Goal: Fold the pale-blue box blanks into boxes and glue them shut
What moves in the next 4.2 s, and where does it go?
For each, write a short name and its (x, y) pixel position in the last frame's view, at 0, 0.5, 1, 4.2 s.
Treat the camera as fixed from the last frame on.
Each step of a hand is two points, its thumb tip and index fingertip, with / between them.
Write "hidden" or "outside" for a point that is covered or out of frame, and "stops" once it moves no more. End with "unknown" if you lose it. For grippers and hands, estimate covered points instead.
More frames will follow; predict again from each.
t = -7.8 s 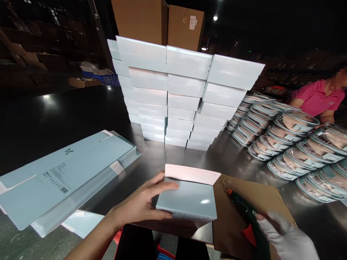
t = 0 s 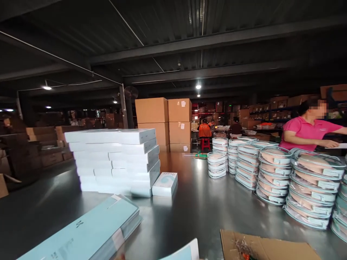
pale-blue folding box: hidden hidden (183, 254) outside

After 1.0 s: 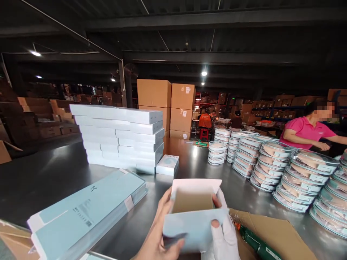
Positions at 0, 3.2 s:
pale-blue folding box: (194, 217) outside
left hand: (182, 232)/(179, 196) outside

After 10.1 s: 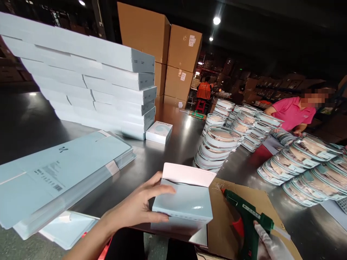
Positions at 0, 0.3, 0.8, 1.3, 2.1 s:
pale-blue folding box: (185, 202) (183, 200) (180, 204) (181, 185) hidden
pale-blue folding box: (57, 168) (57, 168) (57, 168) (57, 168) (71, 170)
left hand: (167, 218)/(176, 195) (168, 219)/(174, 197) (168, 218)/(178, 210) (147, 177)/(144, 161) (78, 149)/(60, 147)

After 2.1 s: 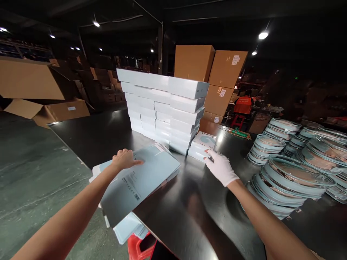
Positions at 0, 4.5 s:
pale-blue folding box: (136, 177) outside
left hand: (142, 160)/(133, 157) outside

